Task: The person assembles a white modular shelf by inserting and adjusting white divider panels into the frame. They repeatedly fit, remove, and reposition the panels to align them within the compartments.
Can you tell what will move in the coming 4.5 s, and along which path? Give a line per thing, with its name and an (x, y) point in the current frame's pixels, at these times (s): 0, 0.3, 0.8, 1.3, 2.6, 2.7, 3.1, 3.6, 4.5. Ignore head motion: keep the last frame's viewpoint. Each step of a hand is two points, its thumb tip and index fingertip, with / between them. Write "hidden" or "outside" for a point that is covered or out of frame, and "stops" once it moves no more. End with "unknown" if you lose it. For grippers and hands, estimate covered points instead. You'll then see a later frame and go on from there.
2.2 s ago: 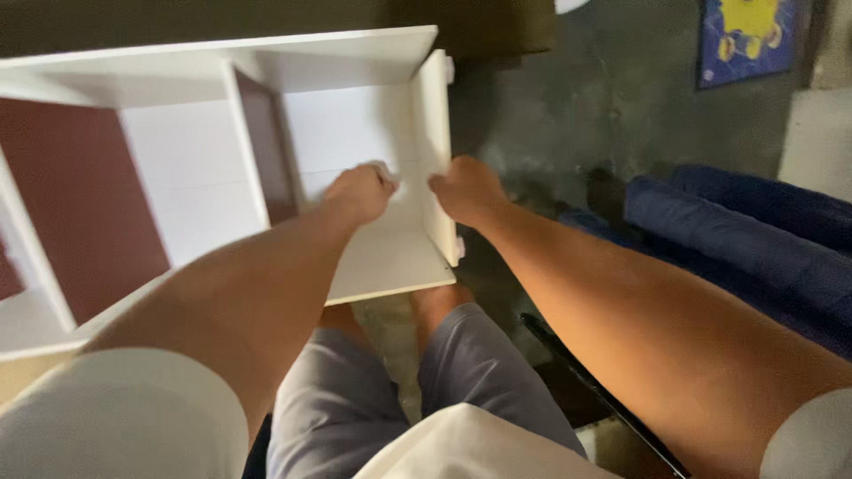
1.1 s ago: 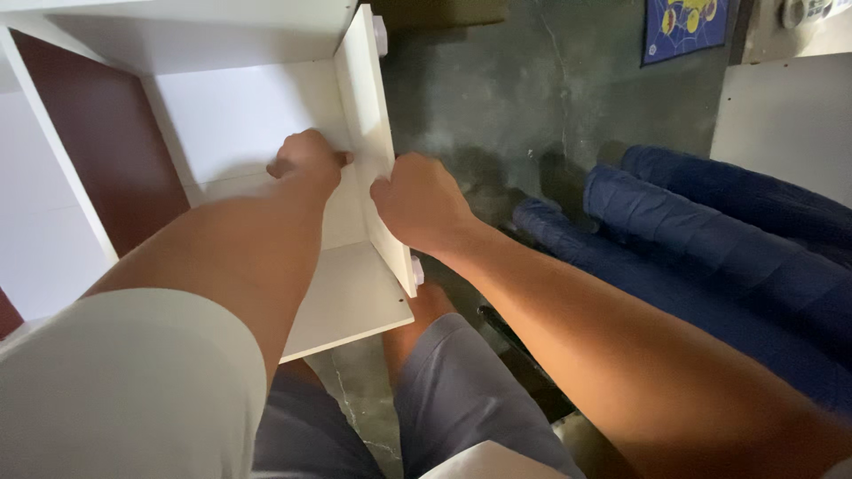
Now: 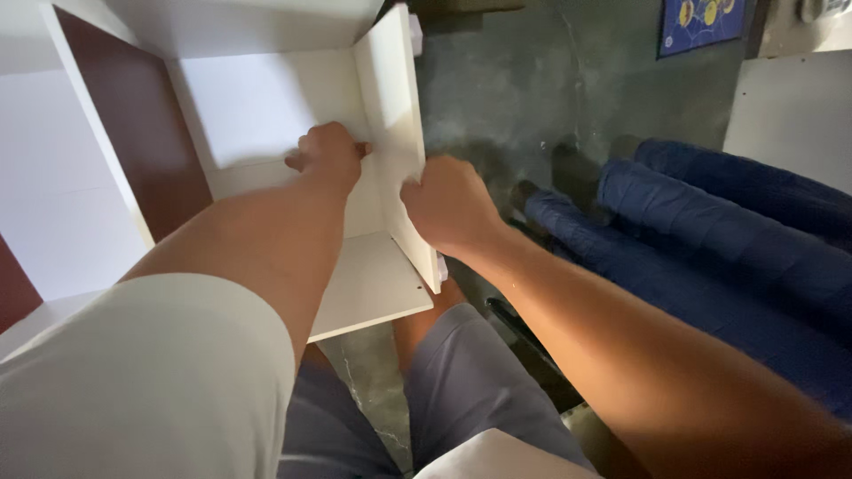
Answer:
white and brown end panel with plastic feet: (395, 144) (395, 145) (416, 153) (427, 155) (433, 174) (437, 172) (435, 164) (398, 179) (398, 179)
left hand: (369, 149)/(346, 160) (363, 156)/(339, 161) (351, 190)/(339, 187) (342, 235)/(332, 224) (302, 255)/(292, 230) (303, 256)/(293, 234) (304, 255)/(290, 233) (338, 245)/(322, 224) (335, 231)/(324, 221)
right hand: (407, 180)/(427, 199) (412, 185)/(425, 194) (426, 192)/(432, 187) (453, 207)/(462, 181) (448, 220)/(449, 190) (454, 220)/(455, 190) (438, 227)/(434, 208) (456, 245)/(448, 237) (469, 227)/(463, 197)

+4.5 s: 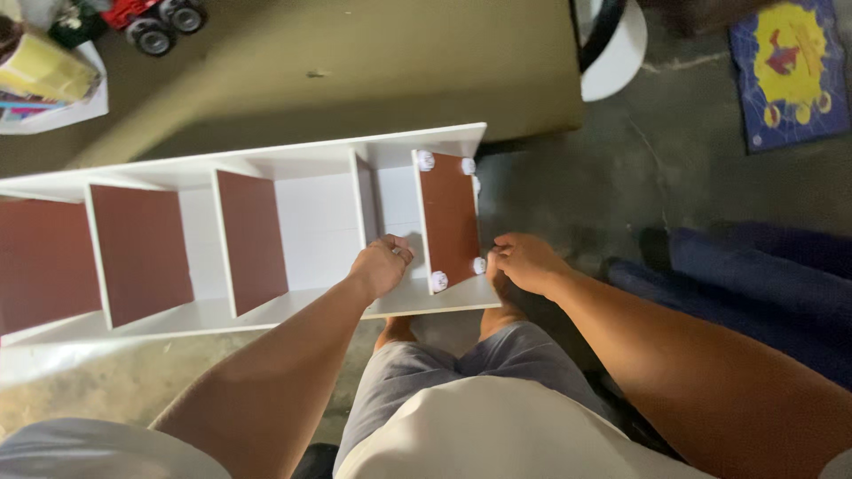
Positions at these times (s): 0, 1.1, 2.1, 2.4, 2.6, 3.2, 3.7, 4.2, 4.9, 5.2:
white and brown end panel with plastic feet: (450, 220) (513, 204) (509, 196) (511, 197) (513, 198) (515, 198) (504, 191) (468, 194) (420, 174) (414, 171)
left hand: (409, 252)/(404, 249) (382, 271)/(376, 262) (392, 274)/(385, 272) (391, 280)/(386, 275) (393, 282)/(387, 276) (418, 273)/(410, 267) (418, 249)/(414, 242) (418, 223)/(415, 209) (413, 195)/(373, 163) (415, 193)/(368, 160)
right hand: (501, 260)/(501, 242) (507, 237)/(510, 212) (521, 237)/(520, 212) (525, 237)/(524, 211) (525, 234)/(530, 199) (530, 241)/(545, 213) (526, 246)/(533, 230) (478, 237)/(490, 235) (425, 227)/(436, 219) (426, 224)/(430, 234)

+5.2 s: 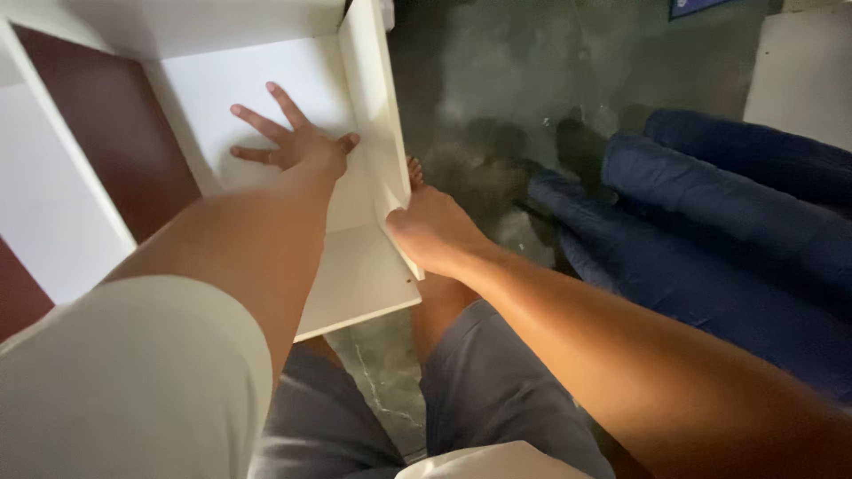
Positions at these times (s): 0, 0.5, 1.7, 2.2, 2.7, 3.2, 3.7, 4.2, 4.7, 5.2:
white and brown end panel with plastic feet: (378, 133) (376, 123) (382, 118) (420, 130) (466, 145) (531, 169) (554, 131) (683, 177) outside outside
left hand: (357, 136)/(264, 83) (352, 139)/(266, 82) (356, 134)/(263, 79) (360, 138)/(265, 85) (368, 145)/(338, 134) (421, 147)/(425, 146) (355, 168)/(358, 135) (491, 264)/(532, 139) unknown
right hand: (402, 214)/(404, 220) (394, 211)/(403, 216) (411, 199)/(407, 193) (437, 217)/(435, 219) (478, 234)/(474, 224) (551, 300)/(530, 289) (673, 298)/(664, 223) (702, 274)/(703, 183) outside/(801, 231) outside

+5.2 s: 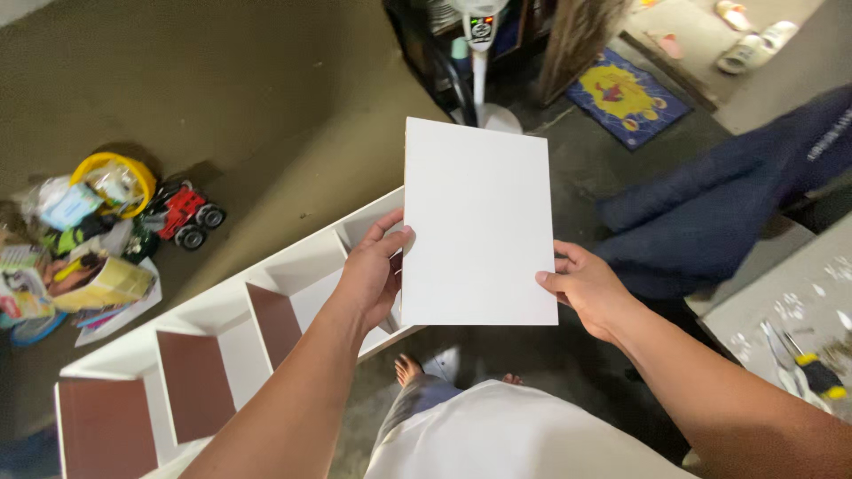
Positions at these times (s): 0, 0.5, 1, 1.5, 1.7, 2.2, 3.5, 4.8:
white and brown end panel with plastic feet: (478, 224) (553, 216) (597, 245) (658, 280) (614, 274) (512, 291) (461, 306) (457, 328)
left hand: (408, 230)/(410, 213) (460, 219)/(465, 191) (491, 230)/(502, 204) (533, 268)/(531, 241) (514, 283)/(501, 256) (444, 307)/(437, 287) (417, 355)/(413, 350) (419, 367)/(406, 339)
right hand: (537, 276)/(538, 250) (604, 291)/(620, 259) (630, 333)/(646, 297) (694, 346)/(681, 312) (677, 332)/(659, 323) (591, 322)/(575, 313) (504, 323)/(504, 318) (489, 350)/(489, 351)

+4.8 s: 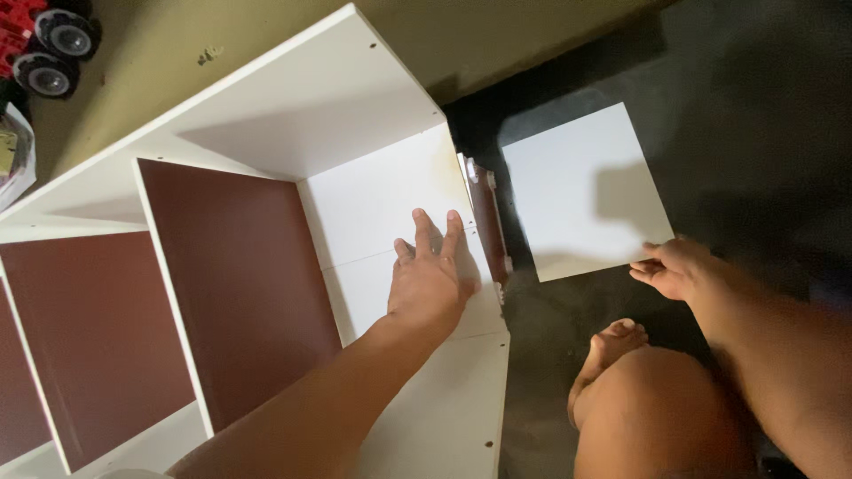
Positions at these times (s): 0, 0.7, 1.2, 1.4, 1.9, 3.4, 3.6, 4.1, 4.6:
white and brown end panel with plastic feet: (586, 193) (530, 227) stops
left hand: (474, 285)/(450, 211) (457, 295)/(439, 250) outside/(244, 418) outside outside outside outside outside outside
right hand: (642, 243)/(636, 242) (675, 277)/(667, 250) (475, 461)/(474, 376) outside/(353, 448) outside outside outside outside/(271, 475) outside

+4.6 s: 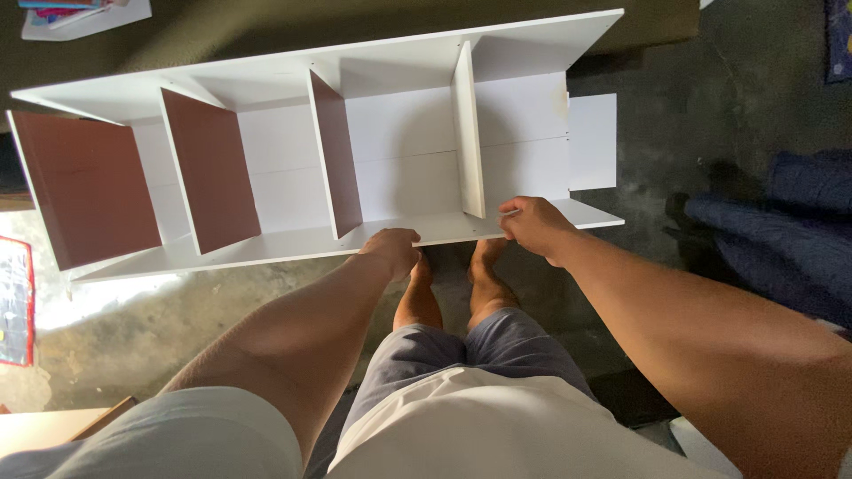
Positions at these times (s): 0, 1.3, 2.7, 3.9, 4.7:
left hand: (417, 256)/(415, 238) (474, 174)/(458, 175) (538, 186)/(519, 177) (542, 191)/(526, 127) (556, 186)/(528, 126)
right hand: (501, 222)/(501, 214) (589, 212)/(582, 214) (582, 198)/(571, 201) (557, 204)/(551, 206) (556, 202)/(549, 202)

